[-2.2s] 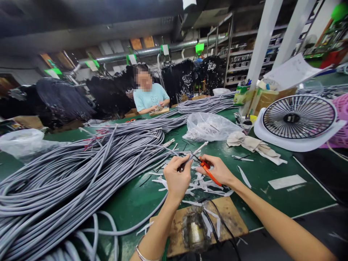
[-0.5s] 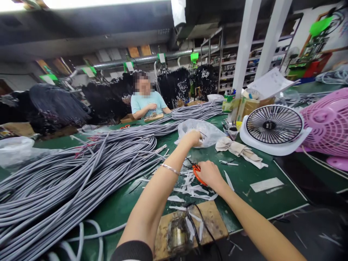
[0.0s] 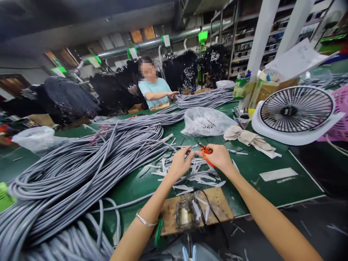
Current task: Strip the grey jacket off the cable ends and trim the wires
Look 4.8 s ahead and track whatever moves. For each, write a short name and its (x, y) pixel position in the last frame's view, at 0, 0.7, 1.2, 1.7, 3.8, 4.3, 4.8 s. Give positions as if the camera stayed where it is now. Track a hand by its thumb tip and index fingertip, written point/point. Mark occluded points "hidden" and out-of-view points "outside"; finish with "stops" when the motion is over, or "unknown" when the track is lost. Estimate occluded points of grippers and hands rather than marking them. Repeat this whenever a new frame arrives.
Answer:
orange-handled scissors: (206, 153) (212, 154) (217, 154) (215, 157) (160, 153) (172, 154) (180, 157)
grey cable: (185, 156) (174, 154) (164, 145) (179, 155) hidden hidden (153, 150)
left hand: (193, 153)/(193, 147) (179, 150)/(181, 151) (166, 146)/(168, 147) (182, 155)/(184, 155) unknown
right hand: (198, 151)/(207, 156) (209, 162)/(211, 163) (215, 168)/(213, 169) (219, 161)/(217, 154) (158, 156)/(158, 153) (173, 157)/(171, 155) (177, 163)/(179, 159)

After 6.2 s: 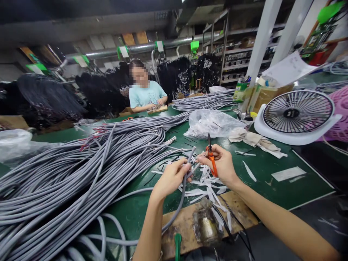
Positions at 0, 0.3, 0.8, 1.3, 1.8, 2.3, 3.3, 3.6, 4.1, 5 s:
orange-handled scissors: (212, 157) (223, 145) (216, 159) (218, 155) (218, 155) (218, 155) (207, 163) (205, 168) (206, 171) (211, 174)
grey cable: (189, 162) (189, 159) (190, 162) (193, 161) (194, 164) (194, 165) (181, 152) (189, 157) (188, 161) (194, 161)
left hand: (192, 165)/(192, 171) (191, 163)/(193, 167) (192, 167)/(194, 175) (196, 164)/(197, 174) (193, 172)/(200, 179) (195, 170)/(199, 179) (183, 157)/(182, 151) (188, 161)/(188, 159) (189, 164)/(190, 158) (189, 168)/(193, 168)
right hand: (198, 159)/(205, 155) (210, 144)/(216, 144) (200, 159)/(208, 156) (202, 155)/(210, 152) (203, 156)/(210, 152) (203, 156)/(211, 151) (197, 163)/(203, 160) (192, 169)/(202, 169) (199, 168)/(207, 172) (204, 172)/(204, 172)

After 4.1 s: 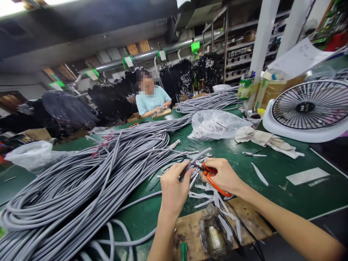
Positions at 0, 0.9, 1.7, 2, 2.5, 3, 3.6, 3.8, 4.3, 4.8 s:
orange-handled scissors: (210, 175) (215, 179) (216, 180) (215, 181) (214, 179) (217, 160) (228, 156) (213, 164) (218, 158) (222, 168)
grey cable: (190, 166) (196, 167) (200, 169) (201, 173) (198, 171) (206, 175) (205, 169) (198, 173) (212, 172) (203, 167)
left hand: (191, 169)/(192, 163) (191, 174)/(196, 173) (198, 178)/(201, 178) (198, 176)/(199, 192) (194, 173)/(192, 189) (206, 177)/(202, 192) (204, 172)/(207, 182) (197, 176)/(202, 185) (213, 180)/(211, 192) (202, 167)/(204, 172)
right hand: (203, 172)/(211, 177) (207, 177)/(208, 177) (210, 178)/(205, 177) (209, 180)/(208, 180) (210, 175)/(209, 174) (205, 157)/(208, 167) (210, 155)/(212, 160) (200, 159)/(203, 172) (204, 159)/(209, 166) (209, 161)/(213, 162)

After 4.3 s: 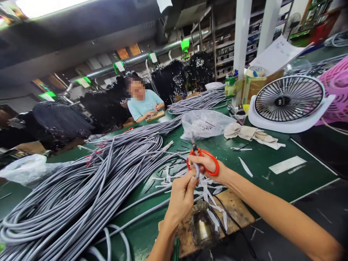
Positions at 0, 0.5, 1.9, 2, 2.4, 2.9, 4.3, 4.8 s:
orange-handled scissors: (200, 157) (204, 166) (197, 177) (198, 177) (199, 177) (207, 179) stops
grey cable: (196, 171) (188, 167) (170, 166) (171, 167) (171, 167) (182, 169) hidden hidden
left hand: (196, 178)/(197, 190) (188, 167)/(192, 172) (171, 172)/(173, 164) (171, 172)/(173, 164) (171, 171)/(174, 166) (177, 175)/(183, 168) unknown
right hand: (188, 159)/(194, 165) (192, 161)/(197, 162) (189, 177)/(198, 180) (191, 177)/(199, 180) (189, 178)/(202, 181) (195, 163)/(187, 158) outside unknown

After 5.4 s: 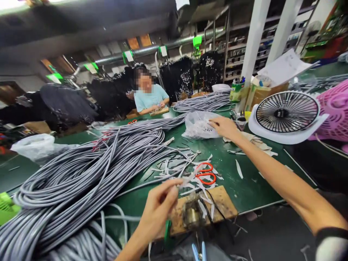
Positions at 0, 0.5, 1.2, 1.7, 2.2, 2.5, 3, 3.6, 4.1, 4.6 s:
grey cable: (181, 184) (186, 156) (186, 159) (190, 164) (187, 162) (182, 161) (185, 163) stops
short thin black stick: hidden hidden hidden (213, 151) (207, 160) (203, 165) (202, 168) (200, 174) (202, 169) (203, 168)
left hand: (175, 191)/(180, 186) (190, 155)/(190, 161) (185, 161)/(188, 159) (190, 164)/(195, 164) (188, 164)/(190, 159) (185, 163)/(184, 159) (187, 166)/(188, 160) (187, 165)/(188, 163) stops
right hand: (212, 122)/(213, 121) (222, 175)/(216, 173) (216, 157)/(217, 158) (195, 149)/(195, 153) (191, 157)/(194, 157) (195, 160)/(192, 164) (192, 163)/(192, 169) (191, 167)/(190, 169) (193, 164)/(193, 167) (191, 163)/(192, 170)

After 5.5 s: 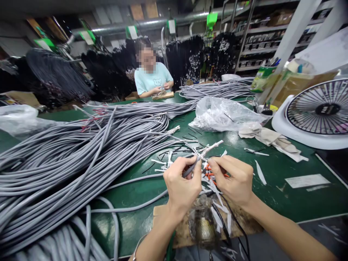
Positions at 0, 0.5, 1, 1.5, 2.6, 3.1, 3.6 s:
grey cable: (196, 162) (199, 161) (199, 164) (193, 154) (194, 155) (196, 157) (199, 160)
left hand: (201, 164)/(199, 162) (201, 165)/(201, 163) (201, 164)/(202, 164) (197, 157)/(199, 159) (198, 157)/(199, 155) (198, 159)/(201, 156) (200, 164)/(204, 157)
right hand: (211, 162)/(209, 166) (209, 162)/(208, 169) (208, 166)/(206, 169) (206, 179)/(202, 185) (201, 180)/(198, 187) (207, 159)/(206, 167) (208, 164)/(205, 168)

